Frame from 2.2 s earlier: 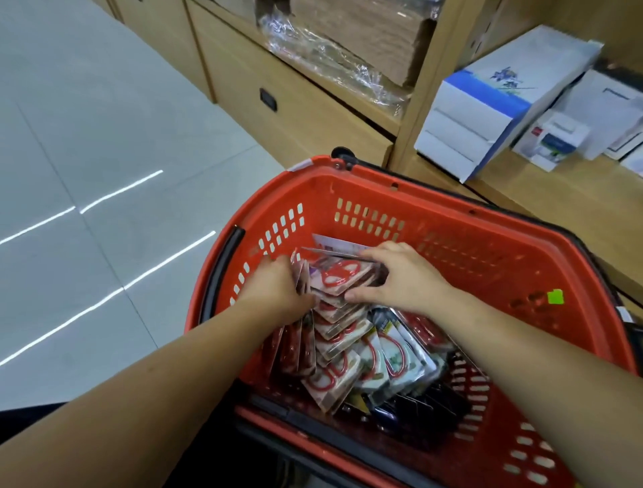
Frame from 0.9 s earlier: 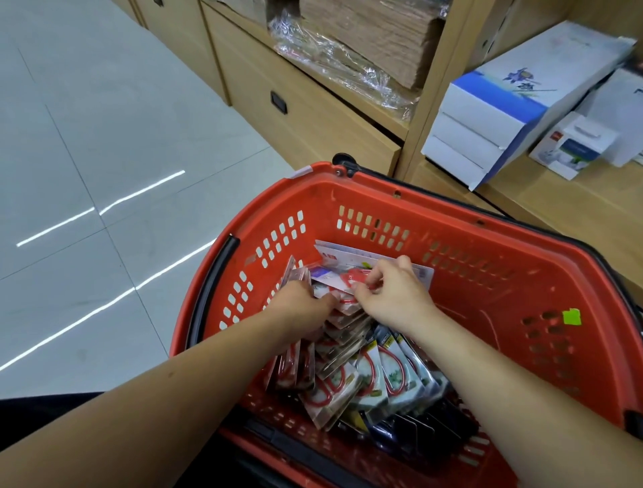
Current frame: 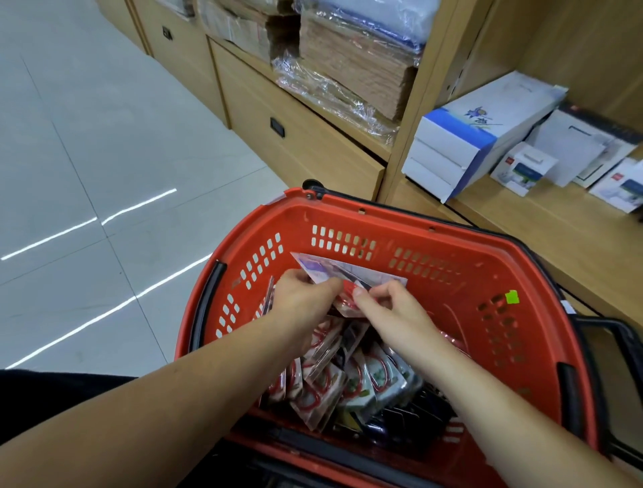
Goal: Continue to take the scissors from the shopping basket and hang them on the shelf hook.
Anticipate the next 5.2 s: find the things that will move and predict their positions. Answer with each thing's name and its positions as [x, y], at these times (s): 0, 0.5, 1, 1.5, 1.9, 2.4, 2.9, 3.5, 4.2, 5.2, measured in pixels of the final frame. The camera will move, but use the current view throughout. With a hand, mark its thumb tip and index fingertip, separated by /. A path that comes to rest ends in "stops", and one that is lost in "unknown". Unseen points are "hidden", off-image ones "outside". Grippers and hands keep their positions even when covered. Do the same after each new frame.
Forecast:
red-handled scissors pack: hidden [367, 273] [483, 187] outside hidden hidden hidden hidden hidden hidden
red-handled scissors pack: hidden hidden [488, 221] outside hidden hidden hidden hidden hidden hidden
left hand: [342, 288]/[331, 281] [372, 322]/[376, 254] [473, 229]/[509, 211] outside unknown
right hand: [355, 284]/[363, 294] [387, 297]/[394, 273] [525, 257]/[503, 232] outside unknown

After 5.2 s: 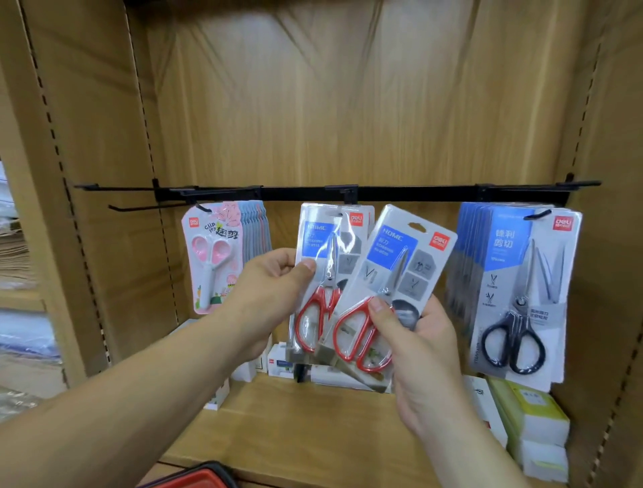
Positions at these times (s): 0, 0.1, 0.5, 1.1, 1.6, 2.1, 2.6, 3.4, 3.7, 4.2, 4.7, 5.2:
red-handled scissors pack: [387, 297] [387, 298] [383, 296] [341, 279] [344, 265] [348, 259] stops
left hand: [311, 259]/[319, 269] [318, 259]/[325, 269] [320, 254]/[320, 269] [316, 268]/[316, 255] [325, 264]/[315, 271] [194, 476]/[193, 468] outside outside outside outside outside outside
right hand: [370, 299]/[384, 277] [371, 301]/[384, 279] [367, 303]/[389, 281] [335, 279]/[364, 238] [348, 303]/[357, 283] outside outside outside outside outside outside outside

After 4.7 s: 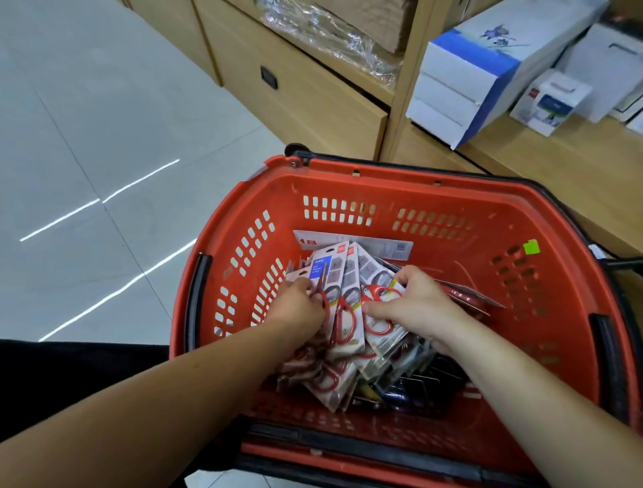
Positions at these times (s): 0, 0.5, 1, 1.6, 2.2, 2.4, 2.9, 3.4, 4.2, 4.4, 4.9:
red-handled scissors pack: [327, 292] [337, 292] [383, 294] [401, 266] [608, 194] outside hidden hidden hidden hidden hidden
red-handled scissors pack: hidden hidden hidden hidden [575, 355] outside outside hidden hidden hidden hidden
left hand: [318, 287]/[311, 282] [341, 286]/[318, 291] [382, 295]/[383, 285] [400, 261]/[402, 258] [547, 204]/[544, 187] outside outside unknown
right hand: [364, 312]/[385, 290] [366, 304]/[388, 282] [384, 313]/[394, 252] [417, 270]/[435, 215] [583, 277]/outside outside unknown

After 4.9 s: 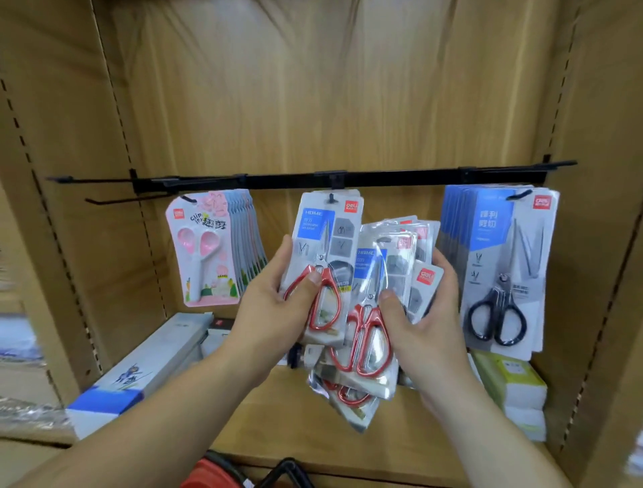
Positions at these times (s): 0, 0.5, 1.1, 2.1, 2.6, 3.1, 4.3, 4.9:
red-handled scissors pack: [321, 267] [349, 257] [349, 257] hidden hidden hidden hidden hidden
red-handled scissors pack: [372, 312] [390, 345] [365, 327] [330, 262] [337, 251] [337, 251] hidden hidden
red-handled scissors pack: [350, 402] [379, 451] [368, 423] [394, 362] [387, 362] [342, 333] [324, 263] [331, 206]
red-handled scissors pack: hidden hidden hidden [406, 252] [395, 262] [405, 314] [394, 308] [400, 311]
left hand: [320, 269]/[290, 226] [324, 290]/[311, 247] [350, 325]/[350, 320] [314, 263]/[300, 262] [383, 361]/[366, 336] [336, 322]/[326, 313] [317, 258]/[299, 211] [314, 303]/[305, 271]
right hand: [386, 293]/[424, 250] [404, 323]/[436, 276] [398, 303]/[426, 274] [398, 308]/[437, 259] [389, 305]/[419, 269] [400, 296]/[418, 267] [376, 297]/[444, 243] [385, 303]/[442, 248]

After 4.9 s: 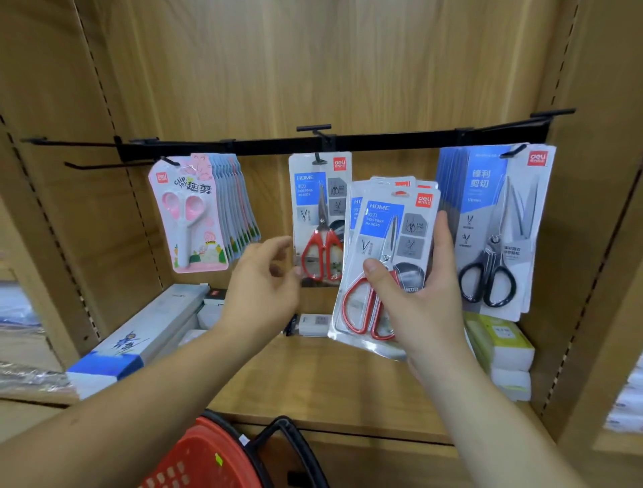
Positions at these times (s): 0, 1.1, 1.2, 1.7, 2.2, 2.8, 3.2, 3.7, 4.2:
red-handled scissors pack: [384, 270] [328, 250] [320, 241] [311, 223] [310, 227] [309, 164] [309, 164] hidden hidden
red-handled scissors pack: hidden [387, 256] [389, 256] [380, 244] [390, 248] [339, 248] [297, 227] [310, 219] [317, 222]
red-handled scissors pack: hidden [421, 219] hidden hidden hidden [387, 221] [385, 247] [379, 248] [380, 249]
left hand: [301, 266]/[292, 234] [306, 273]/[303, 274] [296, 265]/[294, 265] [293, 253]/[288, 253] [289, 252]/[288, 252] [344, 301]/[327, 275] [282, 264]/[275, 257] [293, 247]/[290, 235] [309, 256]/[294, 261]
right hand: [370, 262]/[429, 206] [392, 261]/[423, 225] [404, 260]/[429, 227] [394, 257]/[425, 212] [406, 259]/[438, 216] [366, 255]/[397, 216] [410, 261]/[431, 215] [400, 264]/[424, 213] [404, 264]/[426, 213]

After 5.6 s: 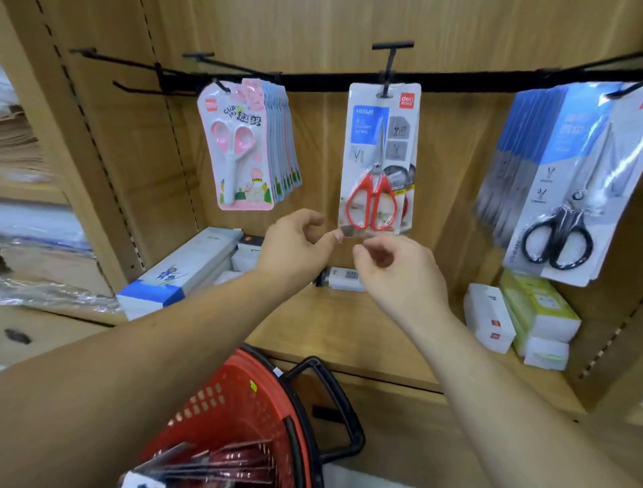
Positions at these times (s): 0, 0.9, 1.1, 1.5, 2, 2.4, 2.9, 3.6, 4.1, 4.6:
bunch of red-handled scissors packs: hidden outside outside outside outside outside [69, 462] [137, 366] [172, 349] [136, 375]
red-handled scissors pack: hidden hidden hidden hidden hidden hidden outside [82, 420] [83, 398] [68, 470]
left hand: [339, 228]/[325, 221] outside outside outside outside outside outside [86, 423]/[88, 402] [60, 410]/[80, 394] [58, 455]/[90, 415]
right hand: [357, 244]/[358, 246] outside outside/[125, 482] outside outside outside outside/[62, 481] [145, 404]/[135, 375] [171, 381]/[167, 349] [146, 415]/[140, 369]

